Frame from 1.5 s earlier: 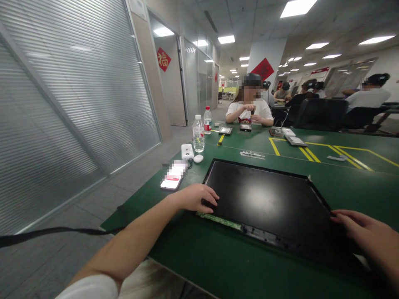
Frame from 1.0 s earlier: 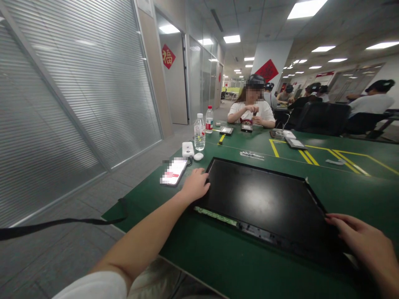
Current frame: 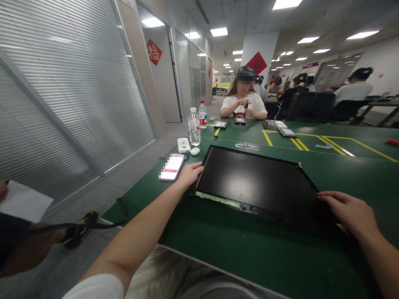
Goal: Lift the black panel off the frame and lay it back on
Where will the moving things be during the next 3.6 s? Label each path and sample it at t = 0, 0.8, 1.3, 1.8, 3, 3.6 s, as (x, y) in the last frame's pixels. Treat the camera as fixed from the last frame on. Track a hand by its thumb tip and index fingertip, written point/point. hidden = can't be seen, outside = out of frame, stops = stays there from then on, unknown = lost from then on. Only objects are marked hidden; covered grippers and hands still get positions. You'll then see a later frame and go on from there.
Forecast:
left hand: (203, 169)/(208, 165) (207, 167)/(203, 160) (211, 169)/(208, 169) (207, 174)/(202, 175) (212, 174)/(208, 171) (213, 168)/(205, 161)

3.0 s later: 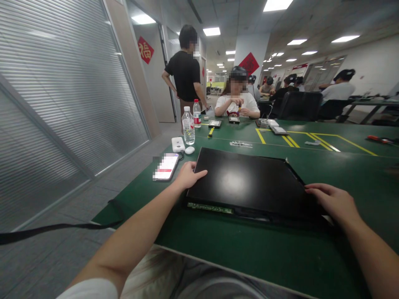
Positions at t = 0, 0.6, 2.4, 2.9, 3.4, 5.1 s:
thin black panel: (247, 181) (250, 173) hidden (348, 175) (336, 172) hidden
left hand: (207, 172)/(203, 170) (207, 166)/(200, 160) (204, 176)/(204, 169) (201, 175)/(201, 169) (201, 177)/(203, 169) (195, 177)/(197, 171)

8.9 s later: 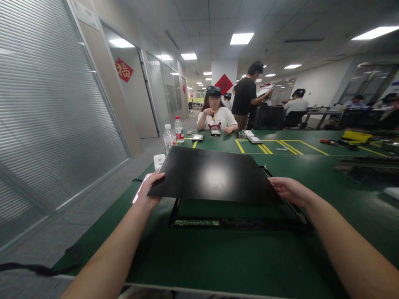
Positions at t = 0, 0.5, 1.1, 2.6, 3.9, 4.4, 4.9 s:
thin black panel: (213, 175) (218, 180) (224, 183) (228, 189) stops
left hand: (166, 175)/(168, 164) (179, 184)/(180, 170) (183, 186)/(182, 172) (188, 189)/(190, 177) (191, 187)/(191, 177) (191, 188)/(192, 177) (191, 187)/(187, 177)
right hand: (266, 184)/(261, 181) (275, 187)/(276, 179) (282, 185)/(281, 185) (286, 187)/(286, 190) stops

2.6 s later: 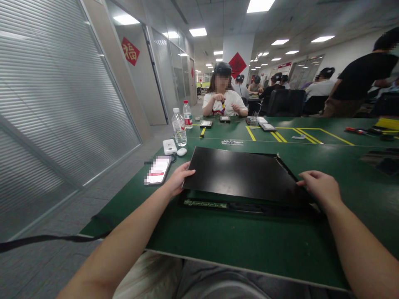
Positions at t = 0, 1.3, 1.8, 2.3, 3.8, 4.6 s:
left hand: (197, 173)/(199, 161) (200, 171)/(199, 161) (200, 171)/(200, 161) (199, 170)/(196, 161) (197, 178)/(196, 173) (195, 178)/(195, 172)

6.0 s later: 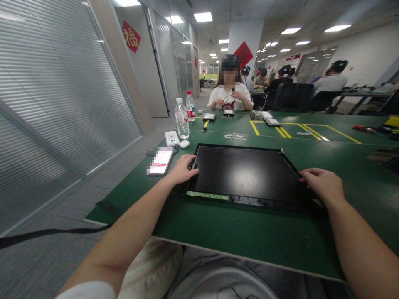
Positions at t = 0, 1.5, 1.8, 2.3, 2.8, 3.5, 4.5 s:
left hand: (197, 170)/(197, 158) (197, 190)/(206, 184) (197, 189)/(205, 185) (196, 174)/(199, 164) (191, 168)/(196, 165) (191, 166)/(191, 162) (193, 161)/(194, 155)
right hand: (302, 174)/(300, 176) (291, 176)/(286, 174) (291, 176)/(287, 175) (297, 176)/(292, 174) (301, 184)/(291, 176) (300, 184)/(290, 176) (296, 181)/(289, 177)

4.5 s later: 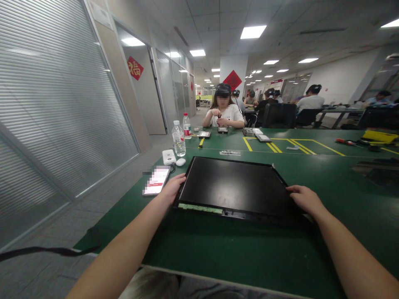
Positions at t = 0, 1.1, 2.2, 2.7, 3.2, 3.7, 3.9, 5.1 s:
thin black panel: (234, 184) (233, 187) (234, 181) (230, 175) (242, 178) (278, 166) (298, 165) (319, 176)
left hand: (189, 180)/(190, 173) (192, 182)/(193, 173) (193, 177)/(193, 166) (183, 170)/(185, 161) (188, 173)/(189, 169) (192, 183)/(192, 175) (192, 187)/(194, 179) (193, 190)/(195, 185)
right hand: (291, 196)/(284, 191) (287, 194)/(283, 191) (285, 191)/(283, 186) (285, 183)/(287, 182) (297, 178)/(291, 180) (320, 179)/(321, 176) (325, 180)/(332, 179) (323, 190)/(343, 195)

